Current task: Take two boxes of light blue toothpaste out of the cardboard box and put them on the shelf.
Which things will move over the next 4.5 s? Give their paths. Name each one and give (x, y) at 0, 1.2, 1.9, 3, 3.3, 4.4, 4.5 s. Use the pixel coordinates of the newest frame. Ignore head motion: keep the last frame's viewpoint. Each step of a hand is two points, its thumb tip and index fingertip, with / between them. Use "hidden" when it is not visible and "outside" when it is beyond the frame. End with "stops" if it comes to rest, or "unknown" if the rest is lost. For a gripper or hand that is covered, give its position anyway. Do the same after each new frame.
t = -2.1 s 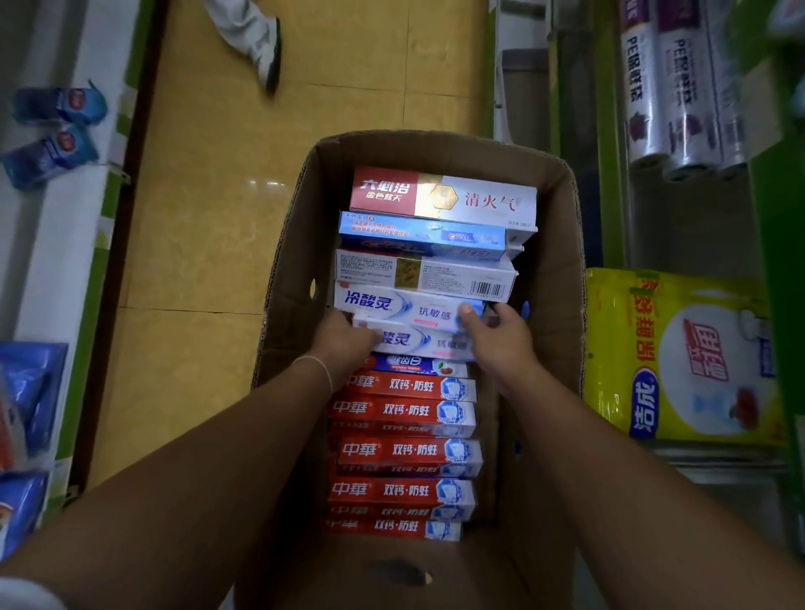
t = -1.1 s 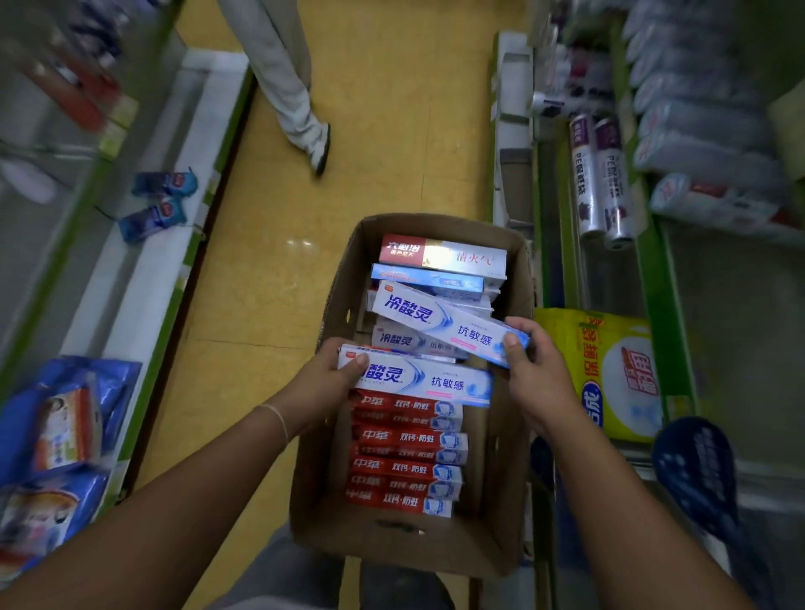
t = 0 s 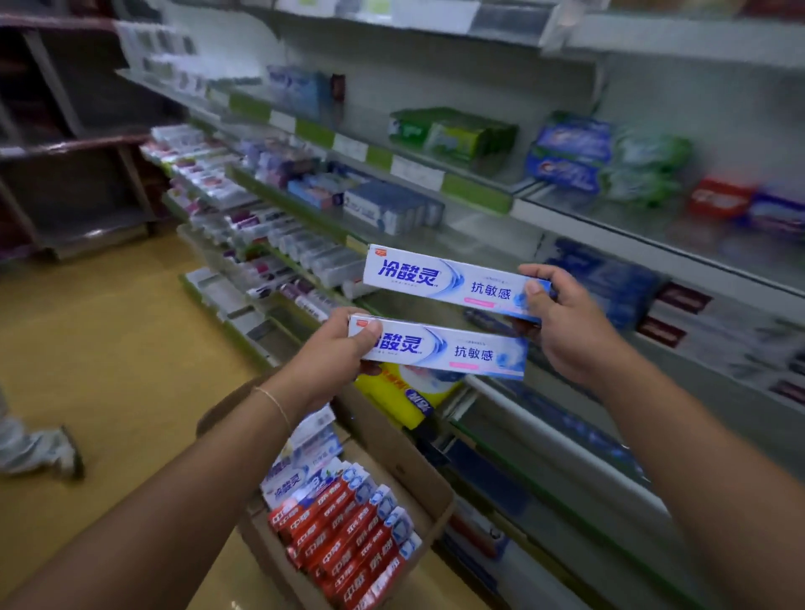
left hand: (375, 323)/(377, 328) outside unknown

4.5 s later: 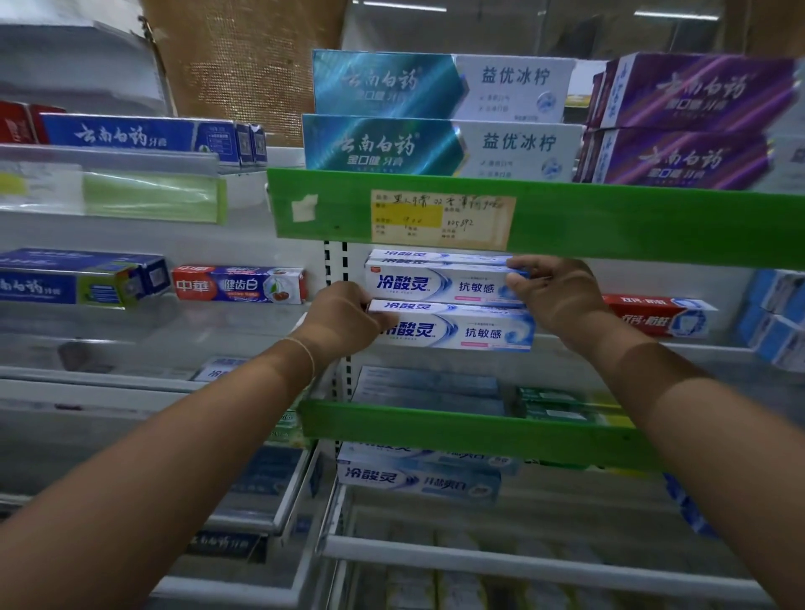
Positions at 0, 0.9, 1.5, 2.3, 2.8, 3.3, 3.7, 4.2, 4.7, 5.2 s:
left hand: (396, 313)/(377, 320) (386, 316)/(365, 296) (201, 285)/(206, 288) outside unknown
right hand: (506, 273)/(504, 264) (497, 262)/(519, 269) (301, 260)/(303, 251) outside outside outside outside outside outside outside

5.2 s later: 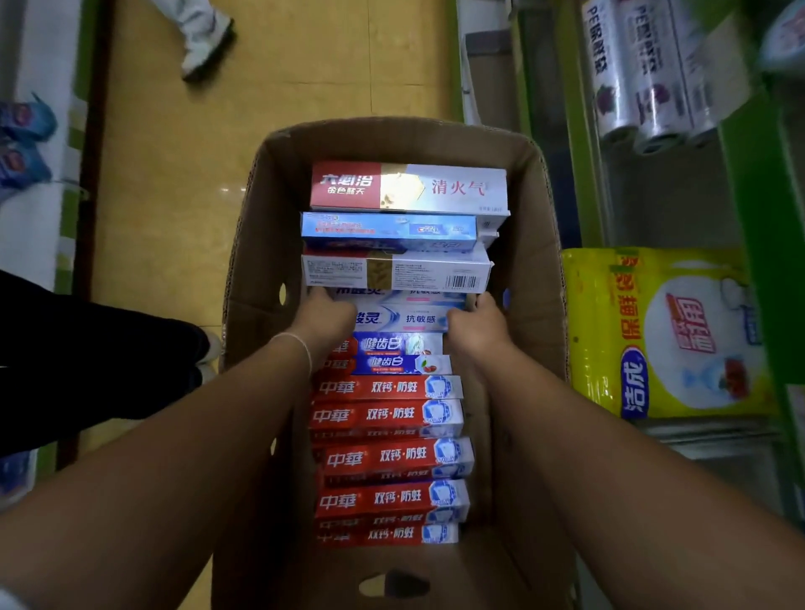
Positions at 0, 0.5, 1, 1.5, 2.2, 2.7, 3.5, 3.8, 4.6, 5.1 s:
light blue toothpaste box: (400, 298) (395, 296) (399, 317) (402, 337) (524, 309) hidden hidden hidden hidden hidden
light blue toothpaste box: (398, 319) (391, 322) (395, 363) (398, 384) (490, 507) hidden hidden hidden hidden hidden
left hand: (353, 308)/(345, 292) (360, 306)/(347, 287) (333, 315)/(335, 318) (339, 317)/(335, 318) (393, 539)/(318, 225) unknown
right hand: (451, 314)/(455, 292) (445, 296)/(453, 300) (461, 311)/(469, 322) (465, 349)/(462, 346) (685, 337)/(703, 274) unknown

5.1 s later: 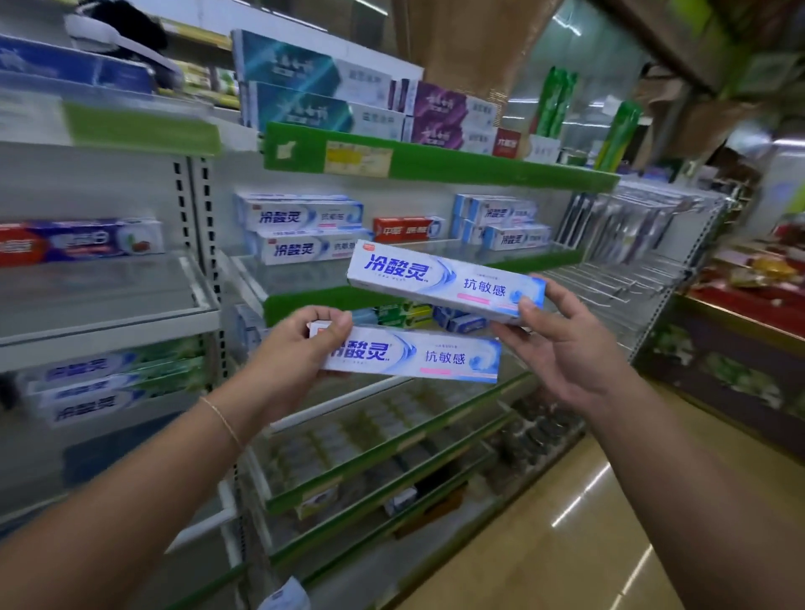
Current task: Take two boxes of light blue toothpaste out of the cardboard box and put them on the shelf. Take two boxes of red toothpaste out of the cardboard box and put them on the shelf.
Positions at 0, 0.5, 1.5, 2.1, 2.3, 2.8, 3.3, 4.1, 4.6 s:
light blue toothpaste box: (445, 282) (428, 221) (340, 200) (331, 217) (333, 218) (330, 218) (333, 220) (326, 221) hidden
light blue toothpaste box: (405, 352) (372, 252) (357, 244) (360, 244) (361, 244) (363, 243) (362, 246) (340, 254) hidden
left hand: (351, 314)/(353, 322) (335, 221)/(332, 230) (317, 236)/(288, 235) (314, 249)/(272, 232) (312, 247)/(276, 240) (314, 248)/(276, 241) (312, 251)/(278, 238) (83, 299)/(61, 287) unknown
right hand: (519, 303)/(518, 277) (481, 243)/(486, 226) (377, 208)/(376, 190) (359, 218)/(363, 201) (357, 215)/(361, 201) (361, 213)/(365, 196) (368, 218)/(374, 201) (232, 257)/(227, 236) outside

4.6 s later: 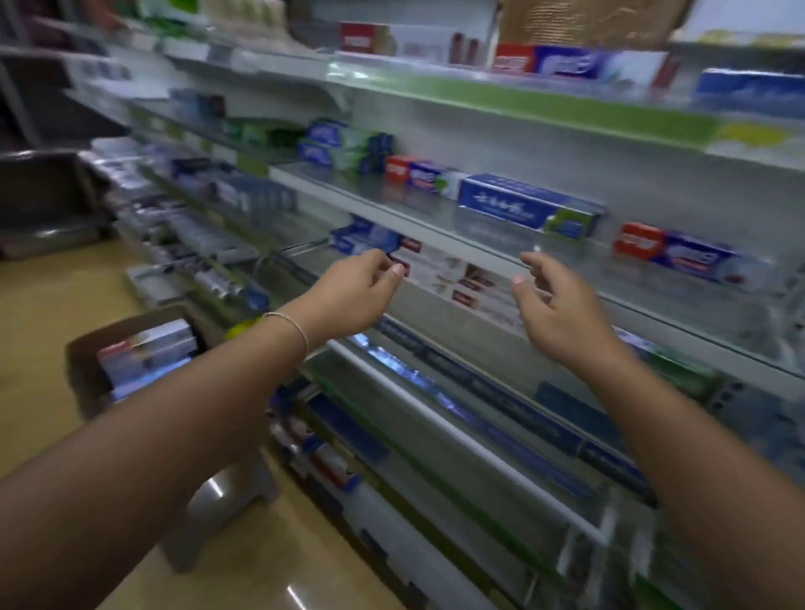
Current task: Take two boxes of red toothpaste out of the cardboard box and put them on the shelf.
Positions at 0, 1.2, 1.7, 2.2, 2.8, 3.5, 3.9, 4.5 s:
red toothpaste box: hidden (173, 406) (173, 406) (173, 406) (173, 406) (169, 387) (165, 346) (144, 263)
red toothpaste box: hidden (180, 416) (180, 416) (180, 416) (180, 416) (174, 399) (167, 352) (146, 275)
left hand: (401, 266)/(390, 280) (140, 284)/(148, 302) (111, 332)/(114, 345) (138, 386)/(136, 394) (157, 413)/(147, 423) (143, 393)/(127, 398) (131, 341)/(117, 352) (104, 258)/(81, 260)
right hand: (515, 275)/(518, 253) (221, 274)/(219, 271) (192, 326)/(195, 322) (188, 371)/(191, 368) (188, 397)/(191, 388) (187, 373)/(194, 370) (187, 328)/(193, 331) (176, 251)/(174, 257)

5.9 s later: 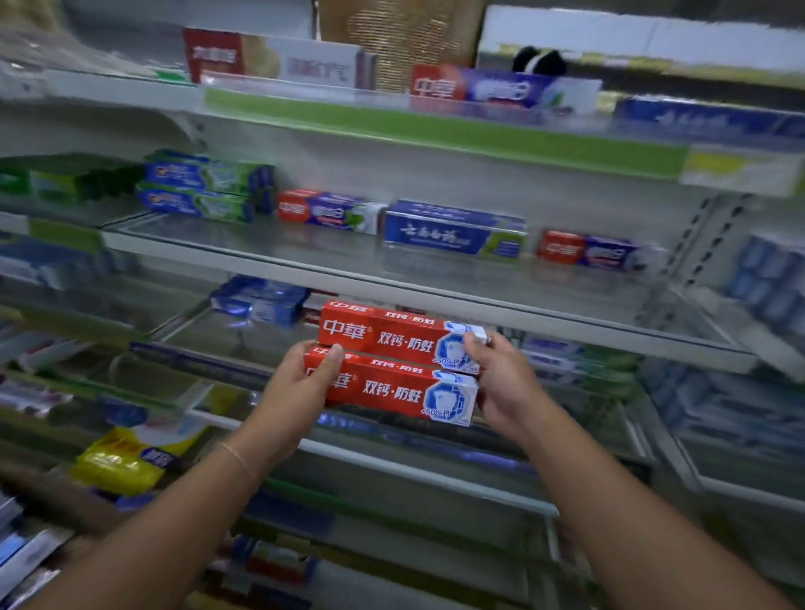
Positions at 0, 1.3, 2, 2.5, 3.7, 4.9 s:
red toothpaste box: (402, 336) outside outside outside outside outside
red toothpaste box: (391, 385) outside outside outside outside outside
left hand: (341, 343)/(337, 342) (774, 396)/(743, 388) outside outside outside outside
right hand: (459, 335)/(452, 338) outside outside outside outside outside

